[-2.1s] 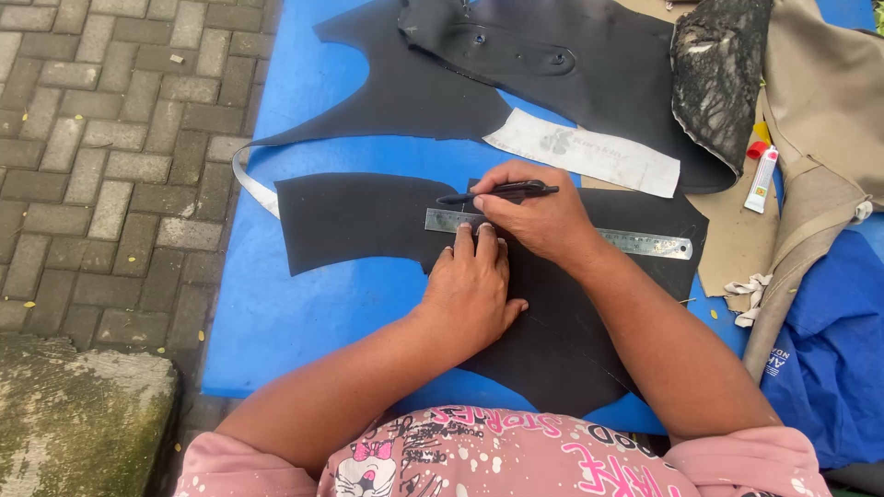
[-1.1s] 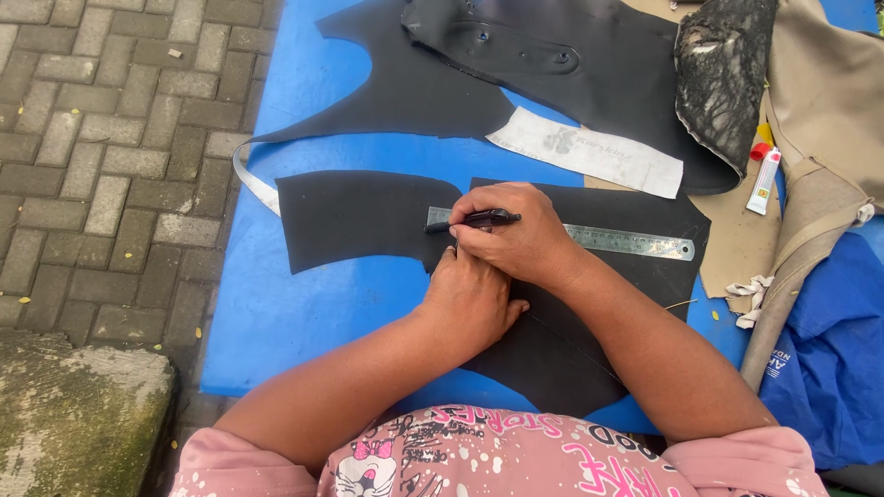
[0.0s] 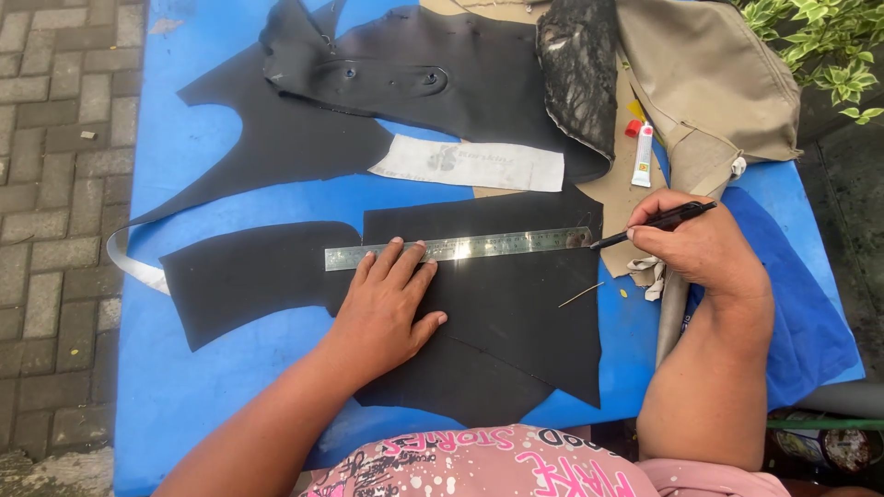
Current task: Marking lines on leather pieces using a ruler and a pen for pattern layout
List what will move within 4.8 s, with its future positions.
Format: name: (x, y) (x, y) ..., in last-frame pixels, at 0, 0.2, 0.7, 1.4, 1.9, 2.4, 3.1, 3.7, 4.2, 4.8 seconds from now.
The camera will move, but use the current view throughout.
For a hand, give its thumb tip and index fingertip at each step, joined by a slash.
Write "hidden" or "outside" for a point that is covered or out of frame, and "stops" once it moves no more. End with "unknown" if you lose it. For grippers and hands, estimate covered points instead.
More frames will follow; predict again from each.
black pen: (653, 226) (637, 205) (620, 213) (613, 229) (482, 245) (497, 235) (602, 215) (630, 226) (581, 245) (585, 232)
left hand: (441, 315)/(432, 262) (444, 315)/(435, 261) (443, 314)/(432, 260) (444, 314)/(432, 262) (444, 315)/(432, 262) (445, 314)/(432, 261) (445, 314)/(433, 262) (445, 314)/(433, 259) (446, 314)/(434, 263) (522, 490)/(555, 447)
right hand: (645, 236)/(631, 232) (608, 202)/(611, 190) (591, 217)/(598, 210) (594, 235)/(596, 237) (460, 249)/(461, 234) (476, 238)/(476, 230) (576, 216)/(577, 209) (616, 233)/(614, 231) (553, 248)/(559, 248) (570, 239)/(564, 237)

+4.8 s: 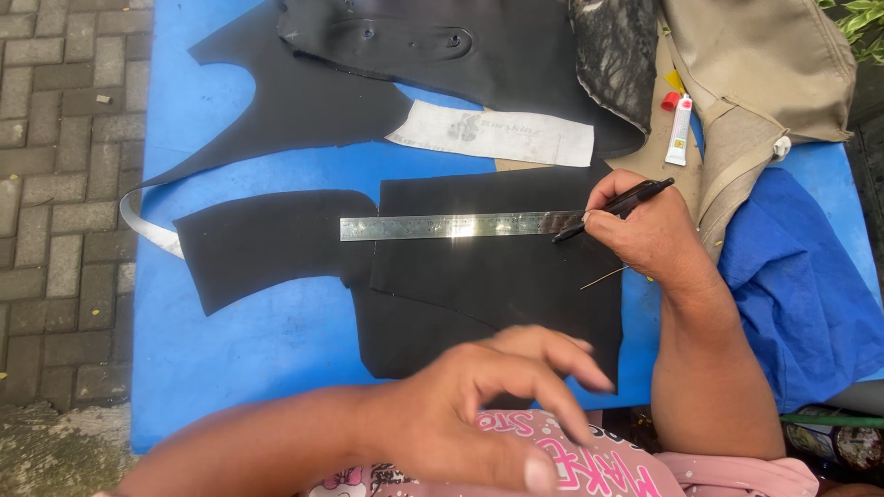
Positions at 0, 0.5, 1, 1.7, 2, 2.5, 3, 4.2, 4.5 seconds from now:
black pen: (615, 211) (617, 210) (587, 222) (670, 204) (678, 190) (537, 205) (435, 192) (663, 268) (596, 286)
left hand: (548, 478)/(582, 434) (687, 496)/(674, 440) (464, 286)/(465, 245) (478, 292)/(461, 226) (478, 291)/(460, 228) (479, 309)/(449, 241) (478, 312)/(446, 242) (431, 237)/(443, 227) (428, 238)/(440, 223)
right hand: (597, 218)/(591, 216) (595, 219)/(592, 217) (563, 225)/(557, 224) (654, 216)/(642, 210) (660, 196)/(650, 191) (504, 208)/(514, 193) (412, 205)/(417, 193) (649, 251)/(654, 255) (573, 270)/(578, 276)

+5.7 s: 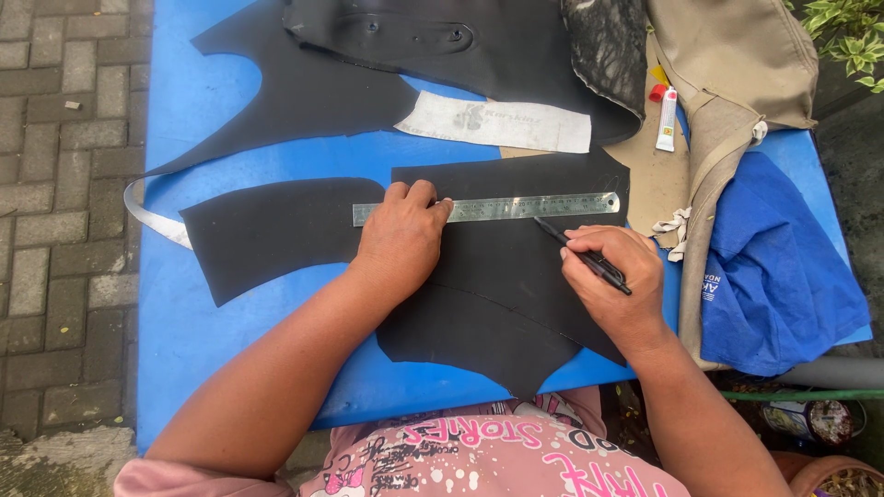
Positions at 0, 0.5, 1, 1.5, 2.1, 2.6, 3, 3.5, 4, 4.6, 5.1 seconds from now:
black pen: (583, 255) (660, 252) (665, 239) (645, 218) (522, 228) (469, 232) (543, 213) (659, 221) (658, 247) (535, 268) (529, 258)
left hand: (434, 219)/(443, 210) (438, 219)/(446, 211) (438, 219)/(445, 211) (436, 219)/(445, 211) (433, 220)/(442, 208) (430, 221)/(445, 160) (431, 220)/(451, 177) (432, 219)/(446, 208) stops
right hand: (563, 247)/(571, 250) (647, 240)/(651, 244) (651, 227)/(656, 231) (627, 207)/(632, 211) (505, 219)/(511, 222) (447, 224)/(452, 223) (520, 209)/(531, 210) (642, 213)/(647, 213) (644, 236)/(648, 243) (524, 254)/(526, 260) (509, 255)/(515, 256)

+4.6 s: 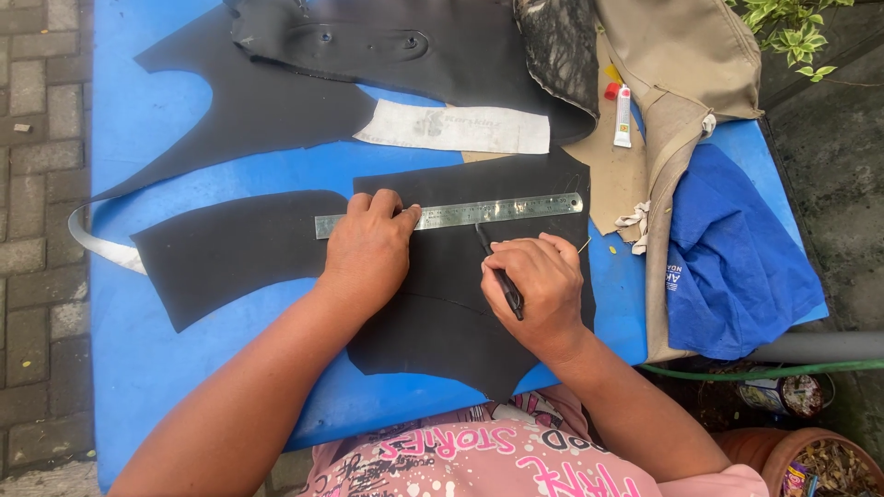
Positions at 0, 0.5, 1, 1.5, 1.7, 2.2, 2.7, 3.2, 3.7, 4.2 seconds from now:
black pen: (500, 272) (494, 263) (397, 197) (407, 179) (397, 185) (504, 179) (614, 178) (620, 231) (485, 269) (435, 274)
left hand: (401, 228)/(411, 216) (402, 228)/(411, 213) (456, 293)/(415, 238) (458, 295)/(414, 239) (456, 294)/(414, 237) (454, 295)/(416, 242) (453, 295)/(417, 240) (454, 295)/(416, 240) (422, 250)/(412, 226) (378, 217)/(395, 210)
right hand: (489, 259)/(490, 264) (474, 260)/(479, 261) (376, 204)/(376, 192) (390, 188)/(394, 179) (379, 194)/(382, 186) (487, 184)/(491, 175) (596, 181)/(601, 172) (609, 228)/(611, 226) (474, 256)/(477, 263) (416, 271)/(417, 268)

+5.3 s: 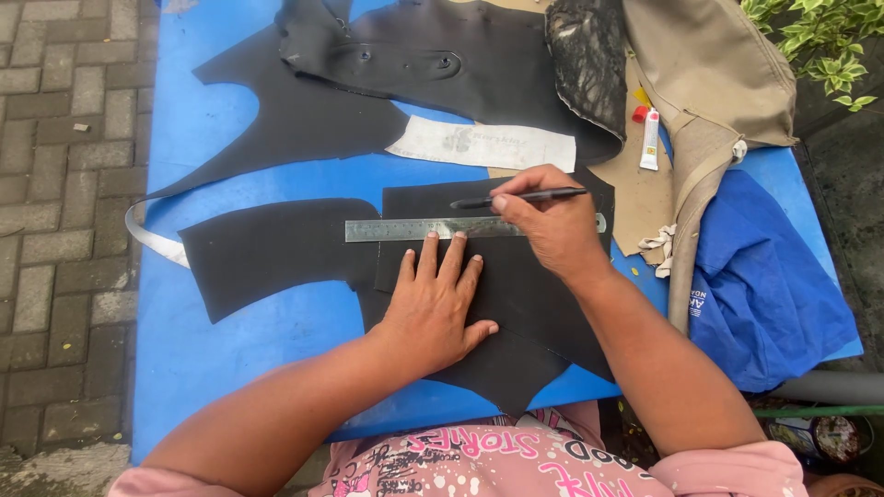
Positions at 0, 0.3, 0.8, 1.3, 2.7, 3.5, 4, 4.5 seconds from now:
black pen: (519, 197) (398, 195) (524, 189) (649, 209) (609, 278) (590, 298) (570, 294) (590, 287)
left hand: (497, 328)/(477, 261) (495, 328)/(475, 258) (493, 326)/(476, 257) (497, 310)/(467, 242) (489, 308)/(468, 241) stops
right hand: (494, 197)/(509, 189) (382, 201)/(388, 189) (504, 191)/(512, 184) (633, 207)/(638, 203) (607, 265)/(605, 277) (574, 284)/(576, 284) (574, 285)/(563, 288) (570, 271)/(579, 262)

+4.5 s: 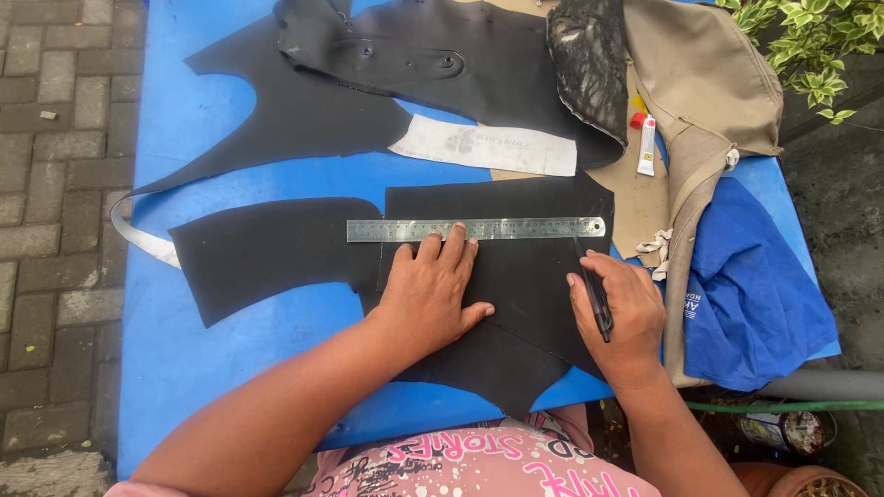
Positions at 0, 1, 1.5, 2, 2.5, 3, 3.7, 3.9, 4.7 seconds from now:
black pen: (593, 290) (643, 274) (637, 255) (538, 246) (419, 201) (410, 191) (543, 188) (608, 194) (647, 239)
right hand: (573, 274)/(582, 265) (625, 260)/(630, 255) (622, 241)/(624, 240) (516, 234)/(518, 234) (391, 210)/(394, 201) (384, 204)/(387, 200) (517, 191)/(521, 188) (582, 190)/(584, 188) (638, 233)/(632, 234)

